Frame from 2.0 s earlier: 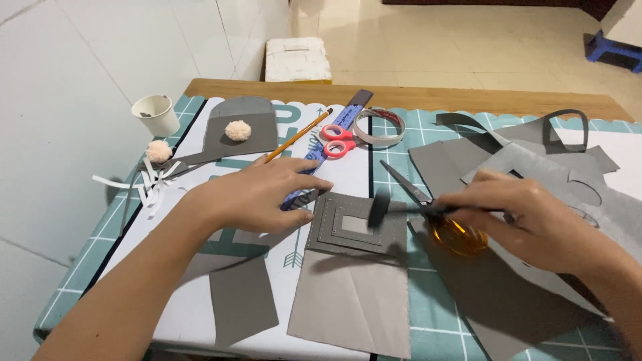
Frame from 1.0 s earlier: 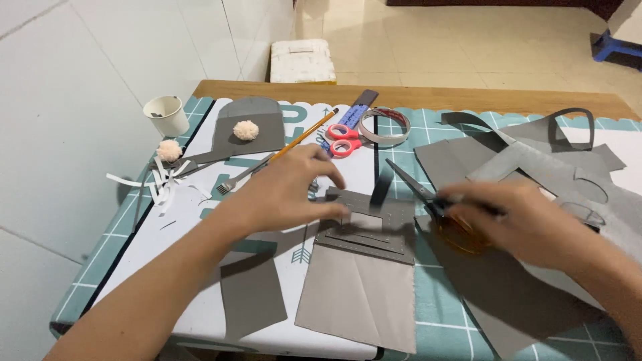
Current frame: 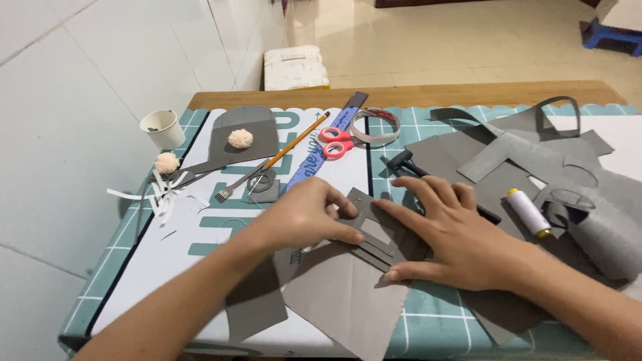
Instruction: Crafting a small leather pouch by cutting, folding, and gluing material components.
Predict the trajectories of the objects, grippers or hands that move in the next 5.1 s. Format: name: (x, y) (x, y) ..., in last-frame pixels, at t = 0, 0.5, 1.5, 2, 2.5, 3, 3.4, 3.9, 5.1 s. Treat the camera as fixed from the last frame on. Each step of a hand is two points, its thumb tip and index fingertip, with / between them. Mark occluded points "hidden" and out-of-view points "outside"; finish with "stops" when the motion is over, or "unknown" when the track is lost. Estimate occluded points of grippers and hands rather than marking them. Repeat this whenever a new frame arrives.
gray stitched leather pouch: (353, 269) (349, 265) (401, 225) (405, 231) (406, 227) (406, 231) (409, 226) (421, 177) (386, 208)
left hand: (363, 240)/(355, 222) (369, 214)/(367, 226) (347, 204)/(387, 185) (347, 239)/(399, 204) (355, 234)/(399, 201) (359, 251)/(406, 198) (364, 229)/(411, 193) (383, 215)/(384, 205) (348, 158)/(355, 149)
right hand: (389, 277)/(375, 201) (385, 280)/(377, 199) (447, 183)/(427, 202) (448, 185)/(432, 209) (451, 177)/(418, 196) (446, 174)/(401, 188) (447, 167)/(413, 176) (481, 150)/(454, 130) (427, 193)/(417, 200)

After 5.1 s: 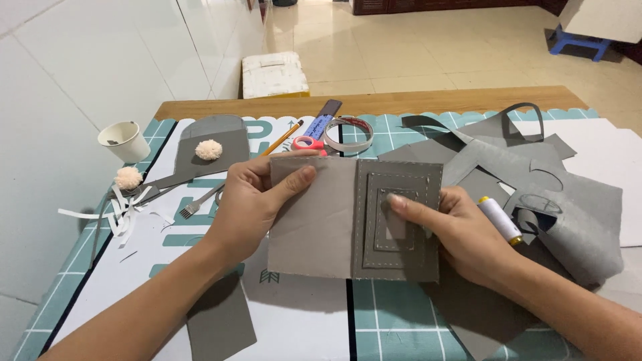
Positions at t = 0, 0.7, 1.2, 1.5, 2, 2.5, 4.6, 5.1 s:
gray stitched leather pouch: (355, 219) (360, 170) (343, 150) (352, 149) (365, 183) (346, 259) (351, 297) (342, 294)
left hand: (311, 170)/(320, 160) (279, 162)/(319, 158) (332, 199)/(333, 191) (320, 188)/(257, 106) (291, 163)/(266, 108) (318, 237)/(318, 204) unknown
right hand: (396, 202)/(387, 209) (421, 171)/(412, 191) (393, 210)/(381, 205) (393, 212)/(393, 211) (433, 173)/(425, 163) (433, 154)/(431, 167) (408, 293)/(434, 311) (420, 273)/(437, 281)

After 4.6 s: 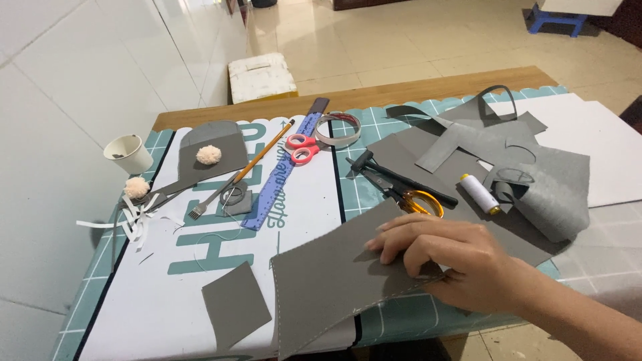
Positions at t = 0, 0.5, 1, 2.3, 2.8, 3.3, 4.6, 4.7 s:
gray stitched leather pouch: (351, 273) (343, 272) (377, 244) (357, 227) (355, 229) (356, 224) (349, 220) (349, 220)
gold-handled scissors: (395, 195) (395, 195) (395, 195) (396, 196) (399, 192) (408, 155) (393, 175) (394, 174)
right hand: (400, 265)/(422, 276) (409, 247)/(425, 252) (394, 168)/(391, 173) (415, 195)/(407, 172) (416, 214)/(401, 191) (424, 185)/(407, 154) (418, 199)/(393, 163) (420, 198)/(395, 162)

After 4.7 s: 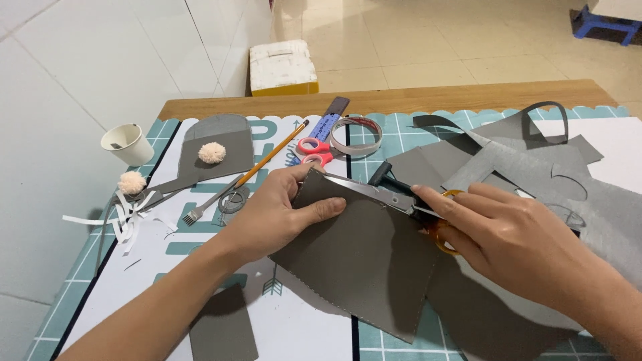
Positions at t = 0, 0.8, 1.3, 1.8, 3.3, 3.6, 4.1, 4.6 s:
gray stitched leather pouch: (358, 255) (360, 255) (366, 262) (367, 268) (395, 287) (368, 275) (386, 245) (388, 277)
gold-handled scissors: (417, 210) (418, 210) (414, 212) (413, 214) (426, 209) (418, 211) (437, 182) (426, 179)
left hand: (344, 202)/(339, 199) (346, 199)/(336, 206) (352, 206)/(346, 215) (355, 213)/(343, 224) (352, 225)/(342, 221) (339, 194)/(354, 191) (337, 196)/(364, 184) (373, 273)/(385, 218)
right hand: (443, 232)/(419, 187) (442, 235)/(417, 187) (434, 234)/(411, 191) (432, 234)/(409, 192) (425, 243)/(406, 212) (412, 237)/(399, 204) (427, 205)/(420, 177) (420, 207)/(405, 177)

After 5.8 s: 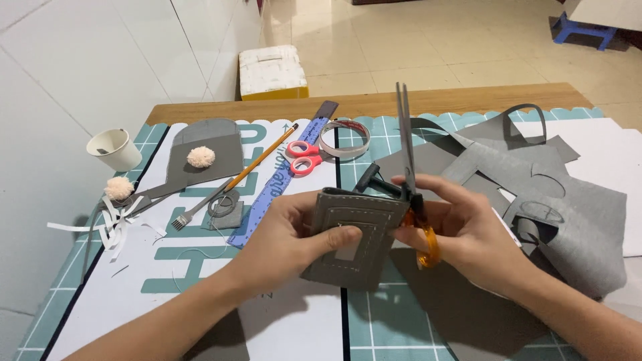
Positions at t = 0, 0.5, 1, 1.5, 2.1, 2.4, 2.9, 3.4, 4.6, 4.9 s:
gray stitched leather pouch: (353, 239) (334, 211) (323, 201) (322, 197) (321, 207) (319, 215) stops
gold-handled scissors: (413, 201) (417, 198) (418, 196) (411, 199) (407, 209) stops
left hand: (355, 230)/(359, 217) (333, 210)/(338, 193) (325, 200)/(330, 181) (324, 200)/(327, 178) (323, 195)/(326, 181) (324, 193)/(326, 186) (324, 191)/(322, 190) stops
right hand: (403, 231)/(393, 183) (410, 228)/(416, 177) (422, 207)/(416, 172) (422, 217)/(407, 178) (417, 244)/(392, 194) (413, 243)/(390, 194) (406, 242)/(381, 199) stops

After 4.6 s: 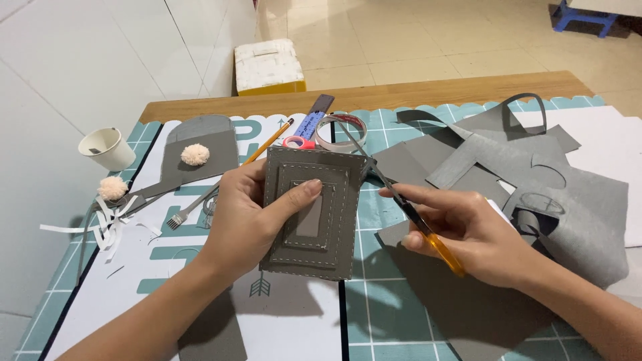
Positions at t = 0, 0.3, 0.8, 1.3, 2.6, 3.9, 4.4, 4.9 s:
gray stitched leather pouch: (312, 213) (311, 213) (315, 253) (330, 278) (301, 246) (268, 241) (308, 289) (314, 278)
gold-handled scissors: (403, 205) (403, 205) (387, 206) (377, 214) stops
light gray leather sheet with cutouts: (550, 186) (550, 186) (550, 186) (550, 186) (550, 186) (550, 186) (554, 192) (612, 165)
left hand: (317, 186)/(314, 190) (317, 186)/(315, 187) (325, 218)/(329, 195) (354, 243)/(348, 217) (315, 203)/(293, 197) (272, 143)/(284, 177) (365, 229)/(365, 217) (489, 350)/(504, 309)
right hand: (405, 236)/(380, 192) (402, 239)/(379, 193) (396, 239)/(388, 210) (371, 251)/(366, 207) (483, 165)/(475, 152) (561, 229)/(558, 183) outside/(568, 213) outside

